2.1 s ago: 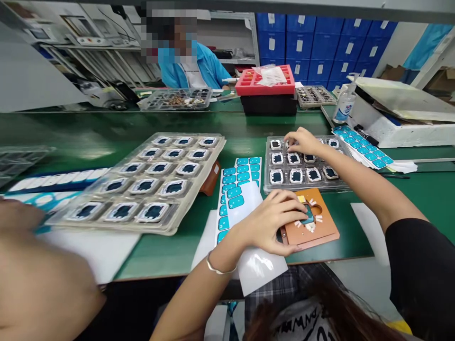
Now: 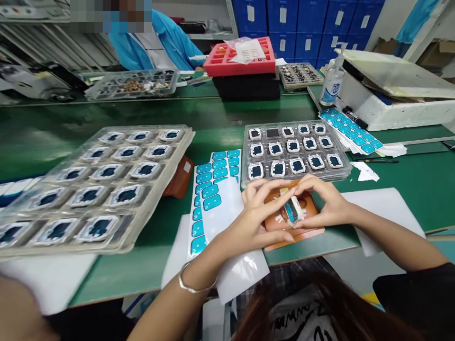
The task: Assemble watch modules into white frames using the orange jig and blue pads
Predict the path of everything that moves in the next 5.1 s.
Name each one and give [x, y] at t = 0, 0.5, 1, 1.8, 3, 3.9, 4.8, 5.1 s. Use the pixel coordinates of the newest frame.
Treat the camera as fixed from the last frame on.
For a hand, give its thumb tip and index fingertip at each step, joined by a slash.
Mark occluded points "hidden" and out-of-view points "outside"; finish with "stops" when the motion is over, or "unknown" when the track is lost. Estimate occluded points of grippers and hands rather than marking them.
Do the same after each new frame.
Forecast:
white watch frame: [294, 210] [321, 179] [338, 175] [284, 128] [272, 133] stops
white watch frame: [288, 131] [288, 131] [288, 131] hidden [301, 190] [298, 195] [289, 206] [298, 202]
translucent white backing sheet: [233, 239] [233, 239] [233, 236] [237, 217] [228, 224] stops
blue adhesive pad: [291, 212] [323, 180] [343, 176] hidden [272, 133] stops
blue adhesive pad: [212, 202] [214, 200] [216, 198] hidden [288, 212] [290, 207] [291, 205] [300, 202]
left hand: [294, 240]/[298, 191] [263, 207]/[268, 192] [234, 204]/[216, 198] [233, 198]/[213, 186] [272, 211]/[289, 214] [276, 214]/[286, 208] [288, 217]/[292, 193] [294, 248]/[308, 207]
right hand: [296, 228]/[294, 199] [333, 183]/[306, 174] [338, 159]/[322, 175] [284, 132]/[280, 120] [306, 197]/[301, 187] [302, 209]/[299, 196] [294, 219]/[288, 203] [304, 222]/[300, 188]

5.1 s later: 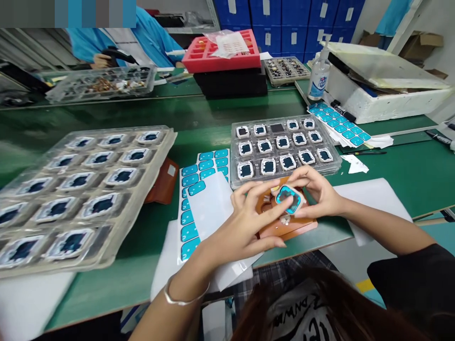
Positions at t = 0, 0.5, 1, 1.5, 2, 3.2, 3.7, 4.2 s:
white watch frame: [289, 199] [314, 173] [315, 160] [277, 121] [278, 126] stops
translucent white backing sheet: [217, 225] [223, 237] [226, 221] [222, 200] [173, 274] outside outside hidden
blue adhesive pad: [289, 199] [316, 173] [316, 161] hidden hidden hidden hidden hidden
blue adhesive pad: [196, 188] [196, 188] [195, 175] [194, 161] hidden hidden [286, 227] [282, 206]
left hand: [288, 245]/[299, 203] [221, 199]/[213, 181] [222, 197]/[200, 173] [217, 181]/[189, 145] unknown
right hand: [295, 218]/[290, 185] [323, 158]/[290, 170] [321, 154]/[298, 157] [264, 125]/[256, 123] [219, 246]/[187, 247] unknown

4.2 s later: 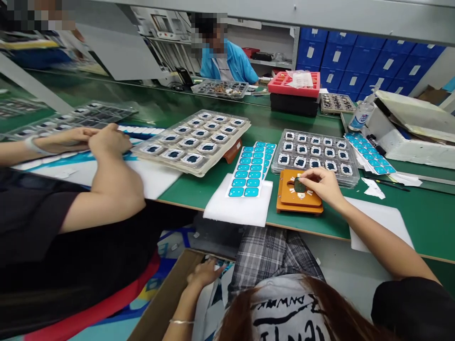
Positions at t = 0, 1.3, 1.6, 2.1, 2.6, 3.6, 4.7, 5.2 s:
white watch frame: [289, 135] [287, 135] [298, 158] [306, 180] [304, 177] [300, 182] [299, 185] [309, 177]
blue adhesive pad: [300, 186] [299, 188] [299, 188] [299, 188] [299, 189] [300, 183] [298, 185] [309, 178]
left hand: [237, 255]/[236, 248] [298, 206]/[302, 197] [298, 206]/[301, 196] [296, 208]/[299, 197] [295, 205]/[301, 194] [299, 195]/[297, 176] [298, 196]/[298, 180] [289, 175]/[292, 155]
right hand: [300, 179]/[299, 180] [280, 135]/[283, 136] [301, 159]/[301, 158] [313, 190]/[308, 185] [312, 184]/[313, 187] [305, 191]/[299, 187] [303, 194]/[301, 192] [309, 191]/[305, 171]

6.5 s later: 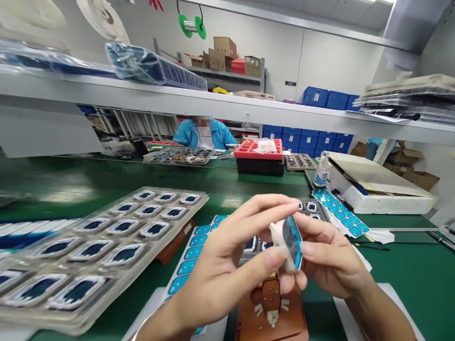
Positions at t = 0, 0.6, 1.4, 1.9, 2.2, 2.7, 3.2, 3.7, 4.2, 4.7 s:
white watch frame: [286, 243] [286, 258] [294, 272] [296, 275] [296, 272] [289, 253] [294, 261] [292, 266] [280, 263] [280, 268]
blue adhesive pad: [292, 242] [293, 259] [302, 271] [304, 274] [304, 272] [297, 253] [303, 260] [301, 266] [281, 266] [280, 272]
left hand: [283, 253]/[301, 212] [283, 281]/[300, 229] [286, 292]/[314, 240] [282, 286]/[315, 241] [286, 288]/[319, 247] [291, 265]/[299, 239] [291, 276]/[301, 246] [287, 285]/[298, 252] [272, 267]/[289, 256] [272, 282]/[288, 273]
right hand: [300, 253]/[269, 221] [294, 248]/[268, 226] [299, 249]/[282, 228] [300, 249]/[279, 228] [302, 252]/[282, 231] [300, 240]/[268, 230] [305, 243]/[282, 232] [303, 257]/[277, 237] [291, 275]/[268, 248] [282, 285]/[266, 283]

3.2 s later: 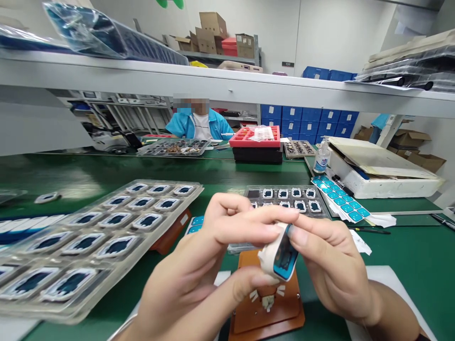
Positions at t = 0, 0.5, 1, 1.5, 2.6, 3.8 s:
white watch frame: [279, 252] [274, 259] [264, 255] [265, 260] [267, 191] [253, 193]
blue adhesive pad: [286, 253] [280, 261] [260, 260] [262, 265] [263, 192] hidden
left hand: [273, 271]/[281, 237] [264, 284]/[275, 246] [247, 262]/[266, 249] [246, 280]/[270, 267] [250, 199]/[261, 185] [257, 204]/[257, 198]
right hand: [290, 233]/[261, 221] [283, 250]/[254, 227] [275, 267]/[247, 240] [266, 278]/[246, 277] [266, 194]/[263, 192] [301, 194]/[304, 195]

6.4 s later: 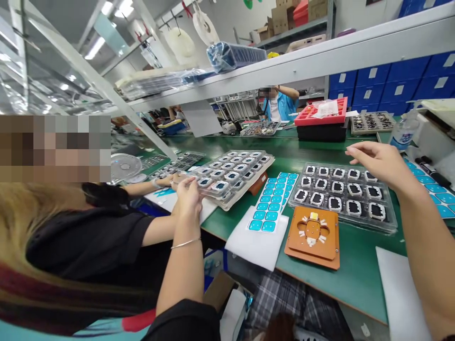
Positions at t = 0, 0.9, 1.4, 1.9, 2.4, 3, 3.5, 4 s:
white watch frame: [318, 199] [318, 199] [318, 199] [319, 197] [324, 206] [323, 223] [312, 227] [311, 227]
blue adhesive pad: [269, 226] [269, 226] [269, 226] [269, 225] [283, 227] [310, 230] [310, 225] [309, 224]
left hand: [197, 178]/[197, 174] [266, 227]/[267, 215] [268, 232]/[267, 223] [271, 229]/[267, 223] [304, 220]/[311, 230] [299, 226]/[313, 232] [308, 238]/[313, 217] [308, 237]/[312, 217]
right hand: [348, 149]/[346, 153] [338, 172]/[338, 174] [336, 190]/[329, 191] [316, 204]/[312, 199] [328, 215]/[325, 210] [325, 231]/[324, 225] [312, 237]/[311, 228] [311, 236]/[311, 228]

